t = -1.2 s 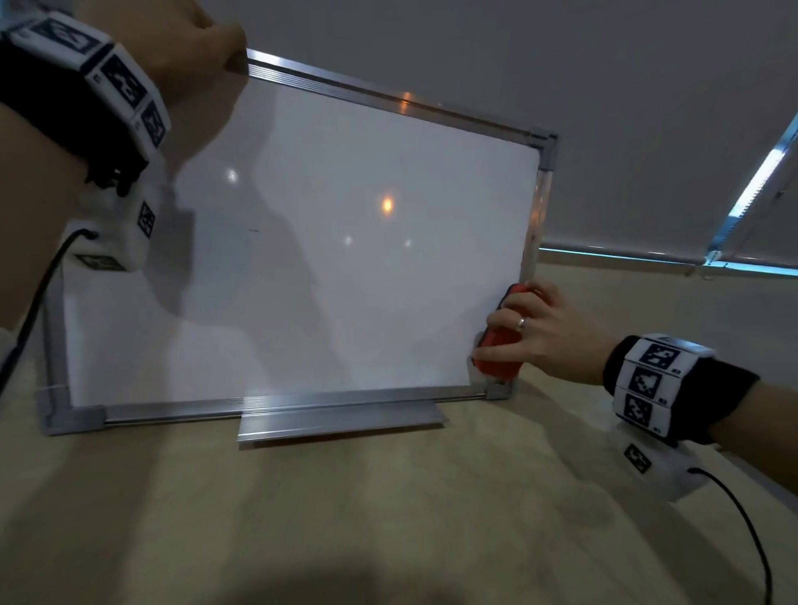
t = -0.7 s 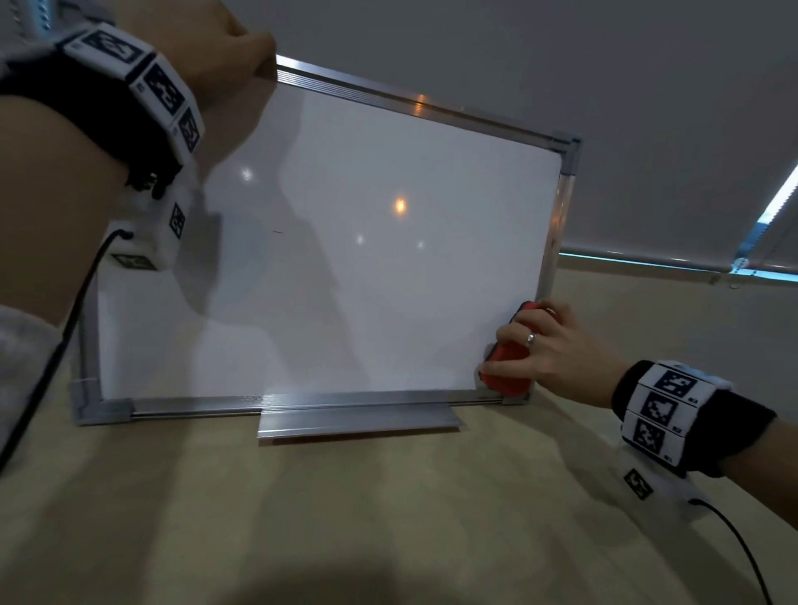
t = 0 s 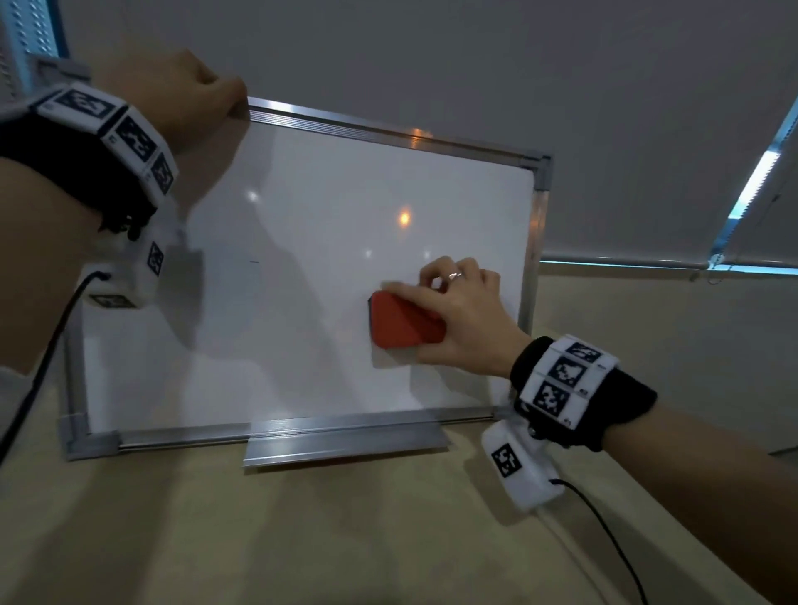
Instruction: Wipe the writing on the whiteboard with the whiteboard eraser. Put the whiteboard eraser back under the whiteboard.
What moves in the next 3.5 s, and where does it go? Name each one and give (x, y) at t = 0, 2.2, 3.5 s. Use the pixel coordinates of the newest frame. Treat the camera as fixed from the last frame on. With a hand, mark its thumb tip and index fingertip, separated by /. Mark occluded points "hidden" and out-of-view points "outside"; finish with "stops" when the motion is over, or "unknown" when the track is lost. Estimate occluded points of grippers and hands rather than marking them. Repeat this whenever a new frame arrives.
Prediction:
red whiteboard eraser: (409, 319) (329, 355) (329, 355)
small aluminum-framed whiteboard: (318, 274) (341, 235) (326, 231)
left hand: (242, 89)/(230, 126) (120, 136)/(134, 162) (151, 266)/(117, 232)
right hand: (407, 353)/(386, 286) (504, 230)/(481, 241) (468, 257)/(459, 301)

